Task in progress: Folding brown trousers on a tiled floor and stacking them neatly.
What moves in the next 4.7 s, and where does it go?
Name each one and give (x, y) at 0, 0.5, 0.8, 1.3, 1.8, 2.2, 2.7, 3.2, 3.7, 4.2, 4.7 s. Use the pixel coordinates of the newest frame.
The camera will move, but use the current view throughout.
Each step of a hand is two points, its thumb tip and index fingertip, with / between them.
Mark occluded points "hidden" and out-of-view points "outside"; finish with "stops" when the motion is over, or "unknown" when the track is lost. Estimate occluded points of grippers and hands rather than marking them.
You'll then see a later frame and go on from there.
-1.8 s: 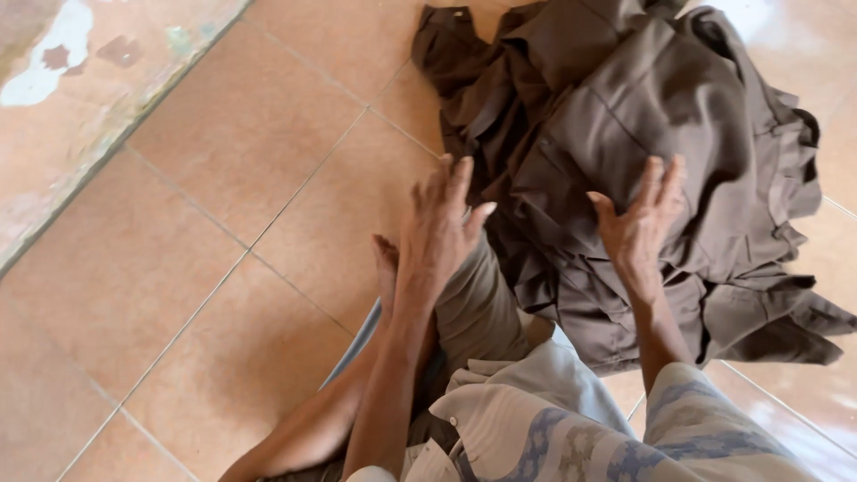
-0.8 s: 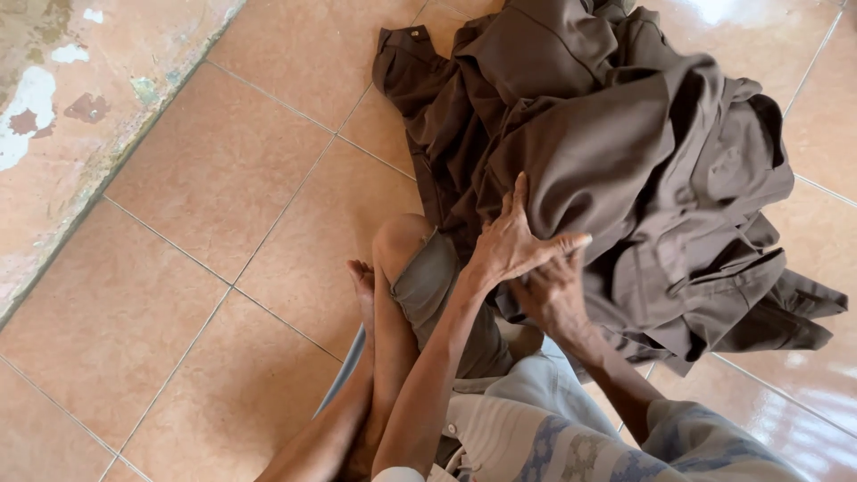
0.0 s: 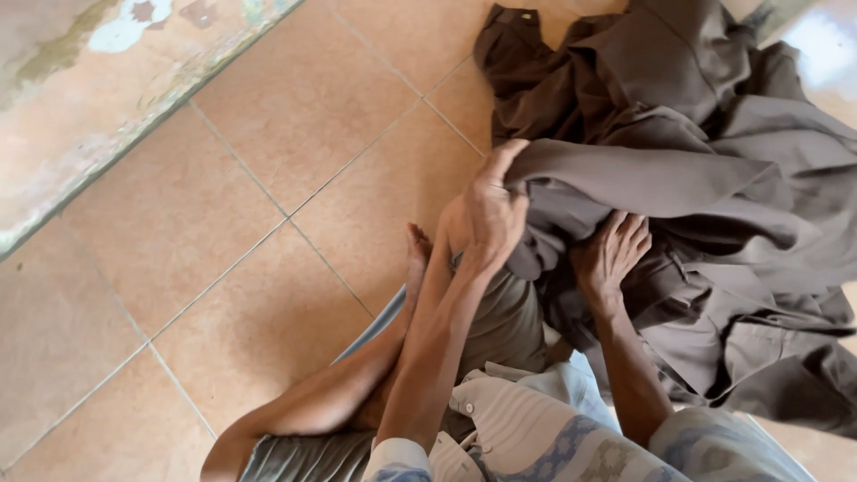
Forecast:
brown trousers: (656, 194) (571, 138) (441, 152) (345, 230) (319, 263) (275, 305) (321, 262) (320, 261) (330, 261) (325, 260) (309, 269)
left hand: (526, 181)/(533, 135) (411, 158)/(399, 126) (291, 236)/(254, 203) (281, 351)/(243, 379) (275, 323)/(257, 331) (324, 316)/(296, 324) (288, 334)/(286, 326) (327, 321)/(313, 315) (282, 293)/(250, 290) (326, 297)/(295, 299) (348, 312)/(294, 286)
right hand: (578, 239)/(626, 203) (550, 187)/(556, 156) (448, 176)/(437, 159) (356, 235)/(352, 187) (347, 252)/(375, 218) (344, 289)/(363, 288) (386, 223)/(385, 202) (371, 243)/(372, 239) (387, 198)/(392, 185) (349, 334)/(375, 320) (353, 301)/(326, 284)

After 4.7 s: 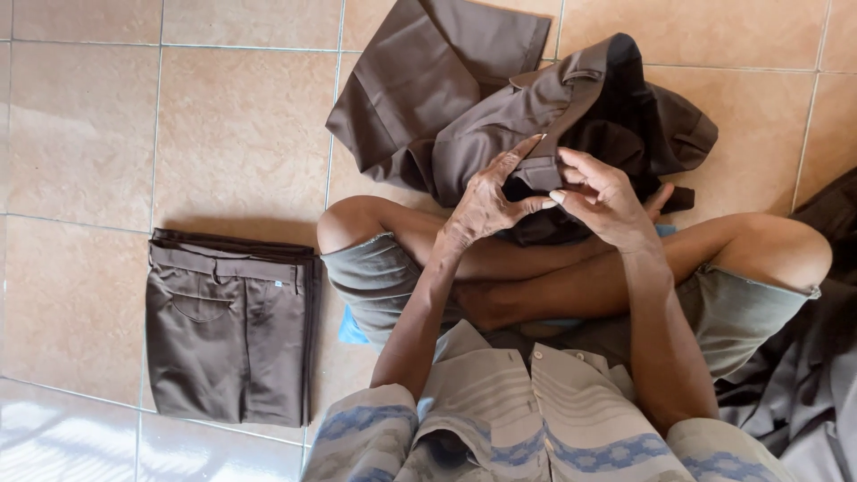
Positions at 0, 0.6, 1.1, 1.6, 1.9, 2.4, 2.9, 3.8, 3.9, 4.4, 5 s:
brown trousers: (522, 120) (533, 119) (525, 117) (509, 109) (504, 117) (492, 116) (491, 117) (498, 115) (501, 116) (494, 116) (493, 117)
left hand: (556, 207)/(541, 136) (556, 193)/(557, 161) (426, 134)/(436, 141) (434, 108)/(439, 116) (371, 105)/(370, 99) (345, 95)/(349, 93) (525, 145)/(523, 135) (455, 101)/(461, 104) (460, 103)/(465, 102) (539, 179)/(540, 170) (525, 132)/(521, 120)
right hand: (562, 200)/(558, 161) (562, 178)/(554, 172) (624, 163)/(656, 129) (537, 189)/(537, 180) (604, 149)/(628, 127) (606, 118)/(613, 119) (628, 144)/(650, 129) (565, 206)/(579, 168) (573, 200)/(572, 171) (590, 180)/(571, 170) (569, 173)/(563, 166)

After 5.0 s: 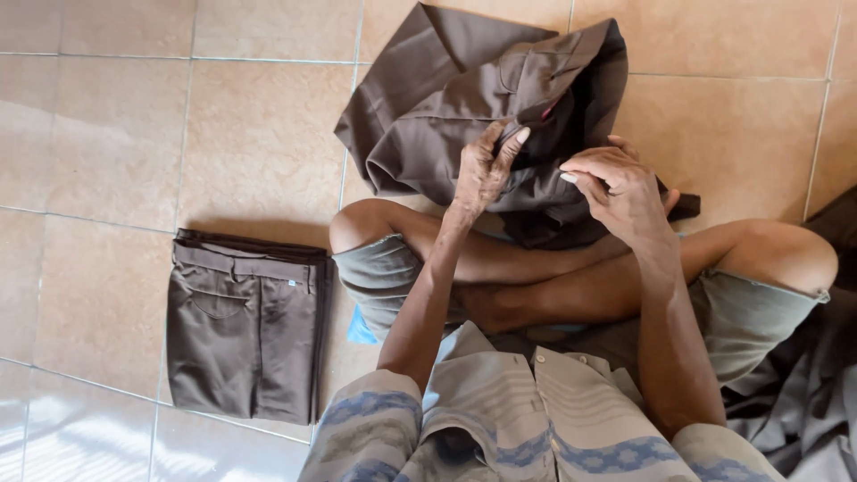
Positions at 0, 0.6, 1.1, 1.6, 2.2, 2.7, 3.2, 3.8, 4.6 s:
brown trousers: (495, 120) (479, 122) (487, 124) (510, 117) (540, 120) (592, 95) (576, 103) (583, 108) (579, 113)
left hand: (527, 135)/(524, 124) (535, 161)/(530, 152) (387, 125)/(381, 134) (374, 128)/(368, 132) (409, 92)/(398, 95) (420, 105)/(408, 100) (369, 120)/(358, 117) (360, 143)/(358, 145) (356, 146)/(341, 157)
right hand: (570, 174)/(564, 168) (536, 137)/(530, 135) (495, 215)/(487, 174) (548, 181)/(566, 162) (535, 173)/(540, 158) (498, 202)/(491, 167) (689, 153)/(705, 160) (656, 137)/(663, 134) (650, 134)/(646, 132)

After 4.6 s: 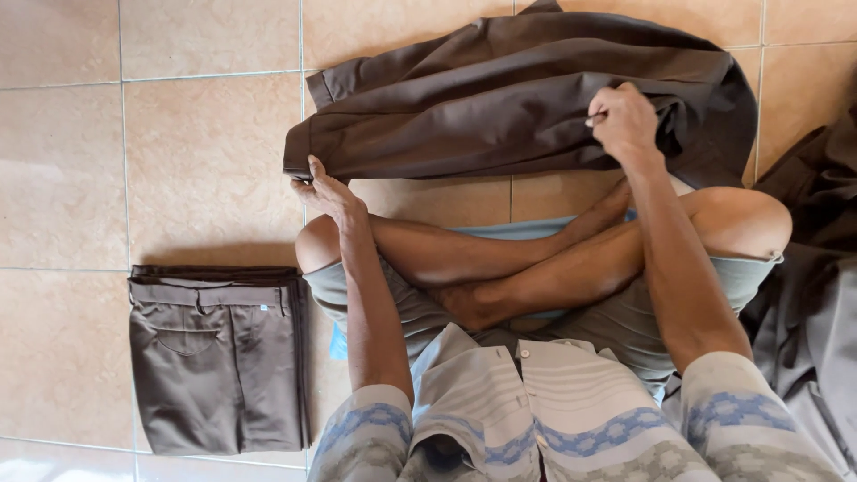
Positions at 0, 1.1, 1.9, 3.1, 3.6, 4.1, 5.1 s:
brown trousers: (529, 104) (528, 101) (523, 99) (438, 128) (461, 139) (510, 81) (450, 104)
left hand: (307, 159)/(294, 171) (307, 160)/(294, 169) (318, 156)/(294, 173) (329, 121)/(323, 105) (328, 106)/(333, 95) (357, 169)/(358, 156) (410, 177)/(393, 137)
right hand: (599, 118)/(594, 117) (623, 141)/(619, 138) (655, 89)/(653, 90) (558, 127)/(561, 119) (622, 110)/(622, 98) (639, 139)/(637, 123) (611, 125)/(637, 108)

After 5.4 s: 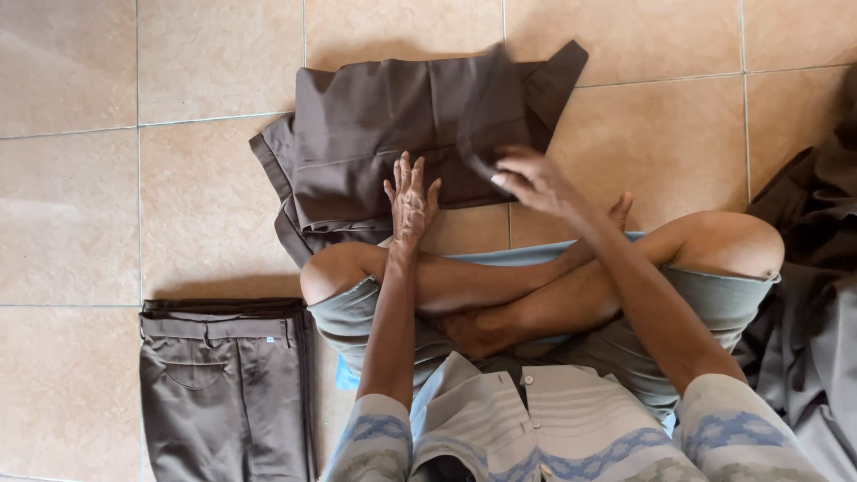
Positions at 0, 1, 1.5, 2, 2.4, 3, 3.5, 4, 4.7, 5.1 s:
brown trousers: (422, 141) (422, 152) (422, 156) (431, 155) (432, 148) (441, 144) (433, 149) (447, 152) (419, 157) (420, 157)
left hand: (440, 185)/(422, 161) (420, 210)/(402, 184) (445, 173)/(421, 160) (455, 195)/(453, 175) (425, 208)/(431, 208) (434, 205)/(439, 206) (432, 229)/(432, 216) (443, 217)/(430, 179) (449, 218)/(431, 177) (453, 216)/(437, 180)
right hand: (507, 168)/(498, 155) (563, 170)/(592, 192) (503, 187)/(520, 146) (596, 147)/(612, 142) (610, 148)/(618, 153) (615, 146)/(622, 151) (609, 154)/(617, 148) (629, 136)/(640, 141) (551, 135)/(557, 138) (570, 143)/(588, 137)

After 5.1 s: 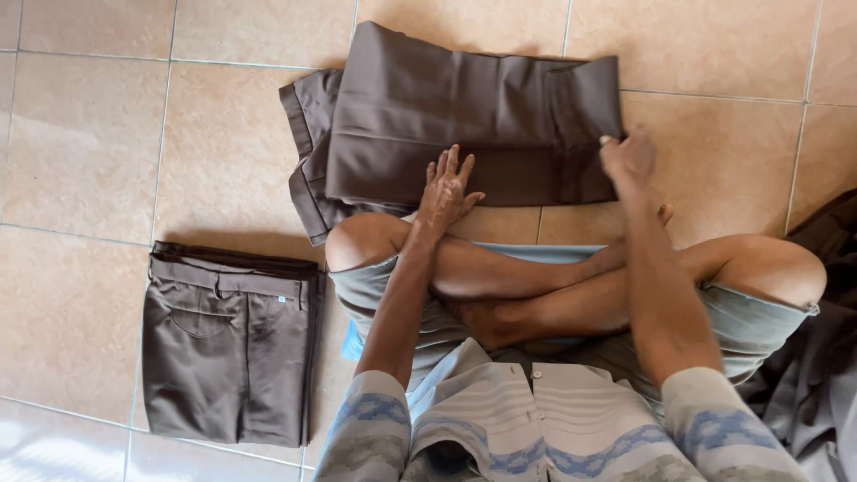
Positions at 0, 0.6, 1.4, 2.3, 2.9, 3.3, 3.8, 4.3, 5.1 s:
brown trousers: (455, 131) (513, 132) (464, 130) (528, 139) (497, 130) (481, 130) (484, 130) (490, 131) (503, 130)
left hand: (482, 197)/(471, 157) (475, 195)/(468, 165) (471, 197)/(464, 168) (480, 198)/(478, 149) (457, 176)/(455, 151) (510, 161)/(494, 158) (495, 167)/(490, 165) (490, 171)/(488, 168) (500, 183)/(503, 152)
right hand: (611, 138)/(630, 135) (690, 151)/(719, 129) (643, 114)/(668, 116) (592, 163)/(631, 142) (567, 155)/(571, 143) (596, 137)/(598, 129) (677, 145)/(688, 149) (667, 137)/(688, 151) (702, 113)/(706, 113)

